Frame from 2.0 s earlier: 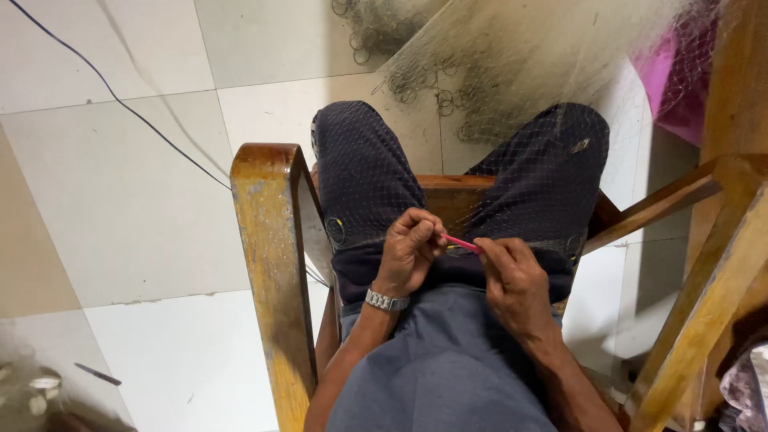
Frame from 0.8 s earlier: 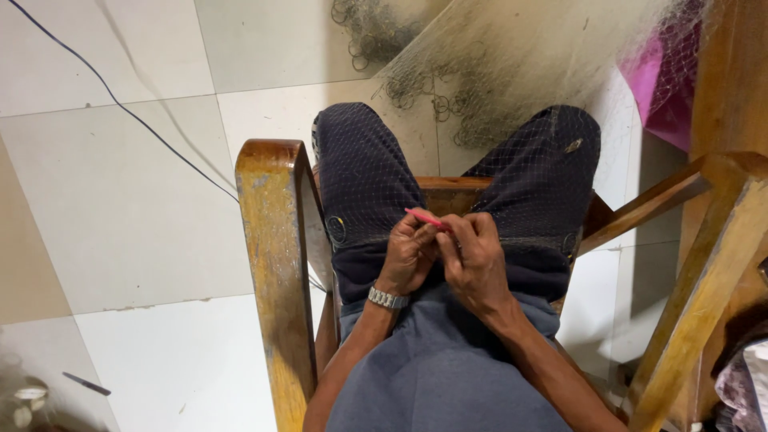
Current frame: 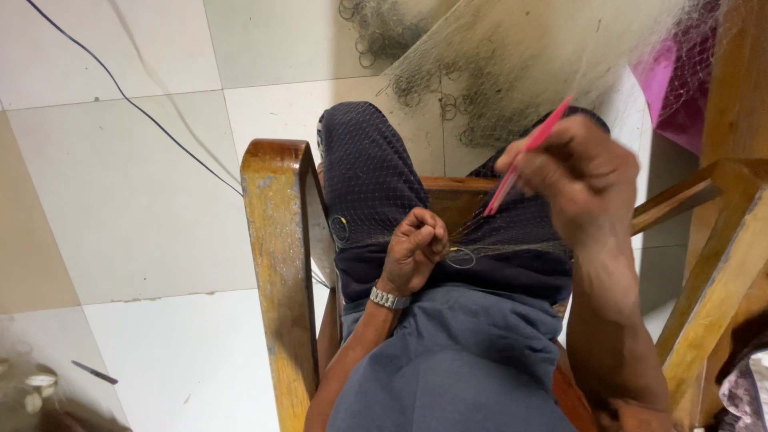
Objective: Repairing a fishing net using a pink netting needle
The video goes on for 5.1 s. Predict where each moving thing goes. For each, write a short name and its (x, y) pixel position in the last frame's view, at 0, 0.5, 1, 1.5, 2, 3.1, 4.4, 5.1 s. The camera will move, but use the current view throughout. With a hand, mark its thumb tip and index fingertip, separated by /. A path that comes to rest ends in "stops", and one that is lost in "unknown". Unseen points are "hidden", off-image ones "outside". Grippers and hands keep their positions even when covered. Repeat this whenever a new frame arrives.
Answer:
pink netting needle: (529, 152) (602, 159) (576, 144) (547, 151) (531, 192) (587, 198) (506, 172) (513, 233)
fine mesh fishing net: (515, 104) (523, 100) (533, 81) (530, 71) (569, 69) (569, 69) (535, 78) (546, 73)
left hand: (430, 229)/(431, 228) (436, 236)/(443, 222) (430, 221)/(432, 212) (420, 218)/(423, 215) (421, 258)/(434, 258) (418, 256)/(421, 254) (439, 212)/(441, 217) (445, 213)/(441, 218)
right hand: (516, 149)/(517, 151) (600, 147)/(598, 145) (575, 135)/(571, 133) (550, 160)/(545, 152) (537, 200)/(531, 194) (588, 203)/(575, 202) (517, 184)/(509, 178) (524, 246)/(512, 230)

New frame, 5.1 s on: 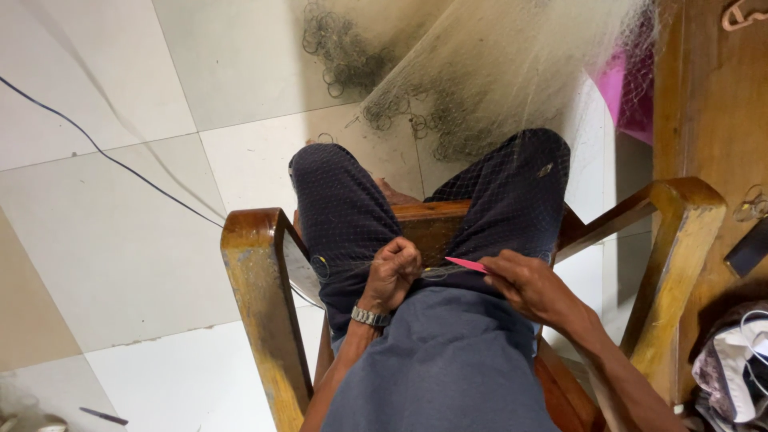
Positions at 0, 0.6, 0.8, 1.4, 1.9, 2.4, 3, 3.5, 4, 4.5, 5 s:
pink netting needle: (475, 266) (471, 260) (471, 259) (614, 214) (417, 173) (452, 262) (437, 256) (393, 218) (364, 64) (215, 189) (190, 230)
fine mesh fishing net: (486, 127) (485, 128) (486, 128) (488, 129) (478, 129) (475, 133) (471, 133) (472, 135) (474, 136) (482, 133) (480, 133)
left hand: (414, 251)/(411, 256) (414, 249)/(411, 253) (413, 249)/(410, 254) (408, 247)/(407, 254) (405, 243)/(405, 248) (405, 244)/(404, 248) (405, 242)/(404, 248) (409, 242)/(407, 246) (406, 248)/(406, 242) (398, 276)/(394, 268) (396, 231)/(392, 228)
right hand: (486, 278)/(475, 264) (484, 268)/(492, 277) (476, 268)/(497, 277) (612, 226)/(562, 207) (447, 177)/(424, 165) (471, 273)/(463, 263) (455, 261)/(447, 253) (401, 228)/(402, 223) (365, 86)/(361, 88) (236, 193)/(229, 193) (219, 228)/(208, 221)

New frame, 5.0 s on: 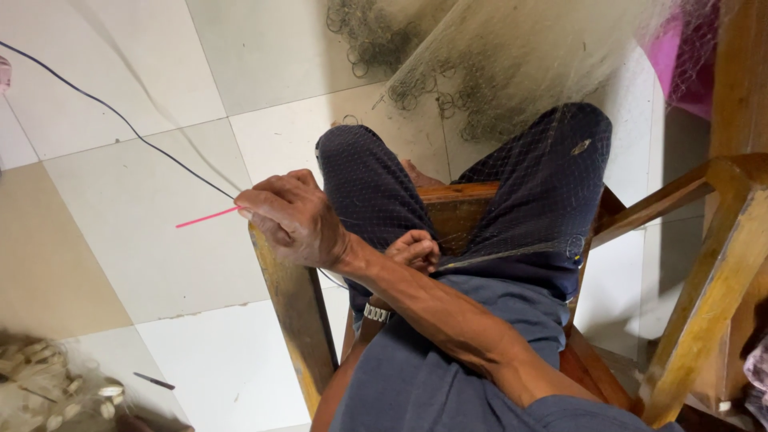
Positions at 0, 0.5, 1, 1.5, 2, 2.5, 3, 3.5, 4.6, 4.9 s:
pink netting needle: (221, 214) (227, 215) (228, 252) (458, 248) (448, 235) (450, 239) (448, 232) (452, 237) (444, 241) (443, 240)
left hand: (424, 215)/(419, 211) (427, 215)/(422, 216) (434, 209)/(429, 215) (441, 235)/(440, 234) (443, 234)/(442, 235) (442, 234)/(442, 235) (442, 231)/(443, 232) (437, 234)/(437, 235) stops
right hand: (248, 212)/(238, 205) (252, 213)/(243, 207) (263, 229)/(240, 234) (454, 250)/(452, 241) (454, 243)/(453, 243) (452, 248)/(449, 246) (452, 239)/(444, 223) (441, 247)/(454, 222) (444, 241)/(446, 234) (443, 242)/(443, 239)

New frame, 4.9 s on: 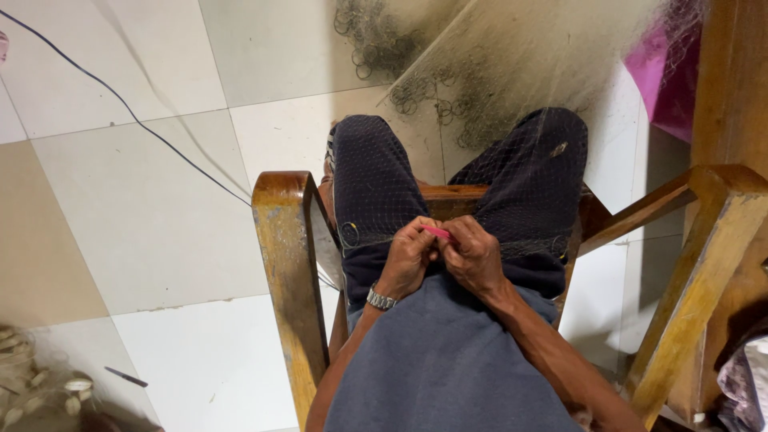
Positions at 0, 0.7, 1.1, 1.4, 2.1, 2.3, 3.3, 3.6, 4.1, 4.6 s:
pink netting needle: (440, 233) (454, 231) (453, 230) (449, 229) (453, 229) (454, 230) (464, 237) (456, 246) (445, 222) (438, 209)
left hand: (435, 228)/(435, 232) (438, 228)/(438, 233) (438, 227)/(438, 232) (440, 225)/(439, 228) (439, 224)/(432, 220) (440, 225)/(427, 217) (434, 225)/(414, 217) (434, 221)/(414, 214) (441, 226)/(422, 220) (442, 224)/(425, 219)
right hand: (440, 234)/(440, 232) (446, 229)/(447, 234) (445, 230)/(448, 235) (447, 232)/(448, 235) (449, 230)/(449, 235) (449, 231)/(450, 235) (475, 251)/(467, 237) (464, 261)/(461, 250) (455, 241)/(457, 218) (442, 221)/(440, 212)

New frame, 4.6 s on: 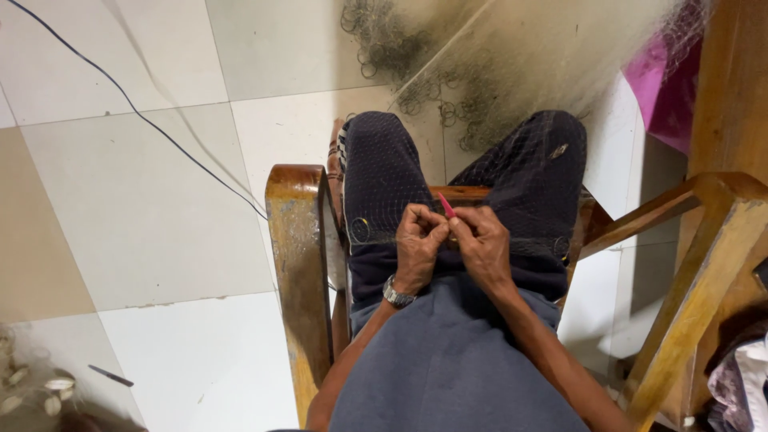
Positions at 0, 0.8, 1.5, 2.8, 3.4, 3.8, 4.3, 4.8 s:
pink netting needle: (448, 209) (461, 235) (419, 219) (464, 43) (405, 57) (387, 59) (339, 66) (320, 117)
fine mesh fishing net: (514, 113) (506, 116) (512, 118) (549, 101) (525, 113) (522, 113) stops
left hand: (450, 224)/(434, 219) (451, 228)/(434, 224) (441, 232)/(437, 226) (444, 234)/(439, 224) (450, 232)/(444, 223) (443, 232)/(433, 221) (445, 232)/(444, 234) (439, 230)/(436, 245)
right hand: (452, 221)/(450, 211) (483, 234)/(475, 235) (414, 229)/(399, 223) (463, 67)/(446, 75) (414, 83)/(400, 87) (398, 85)/(390, 95) (355, 87)/(342, 94) (350, 123)/(341, 135)

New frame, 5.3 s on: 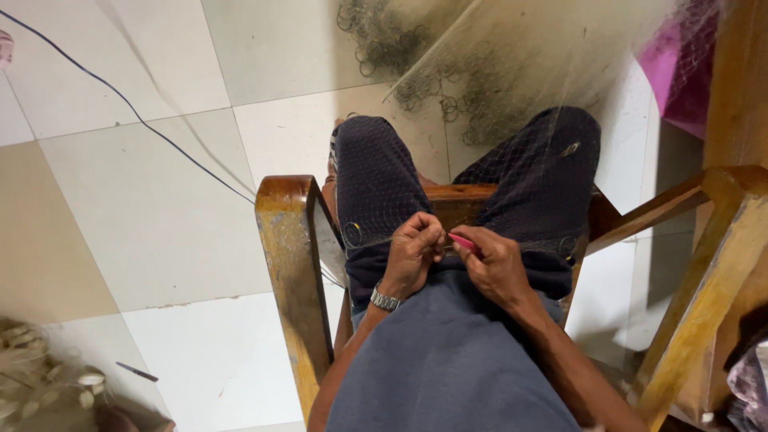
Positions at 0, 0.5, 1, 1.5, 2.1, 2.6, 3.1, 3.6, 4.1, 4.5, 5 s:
pink netting needle: (463, 241) (463, 239) (471, 245) (466, 238) (459, 245) (448, 239) (535, 199) (395, 166) (471, 230) (457, 254) (451, 246)
left hand: (440, 226)/(438, 228) (445, 226)/(442, 227) (446, 225)/(443, 227) (453, 234)/(451, 225) (448, 234)/(450, 239) (443, 225)/(445, 232) (436, 226)/(435, 227) stops
right hand: (453, 245)/(452, 232) (452, 241)/(451, 238) (455, 245)/(456, 246) (455, 239)/(455, 238) (457, 246)/(454, 242) (453, 243)/(453, 242) (532, 214)/(517, 202) (422, 171)/(395, 159) (480, 247)/(474, 230) (468, 270)/(460, 255) (461, 264)/(455, 247)

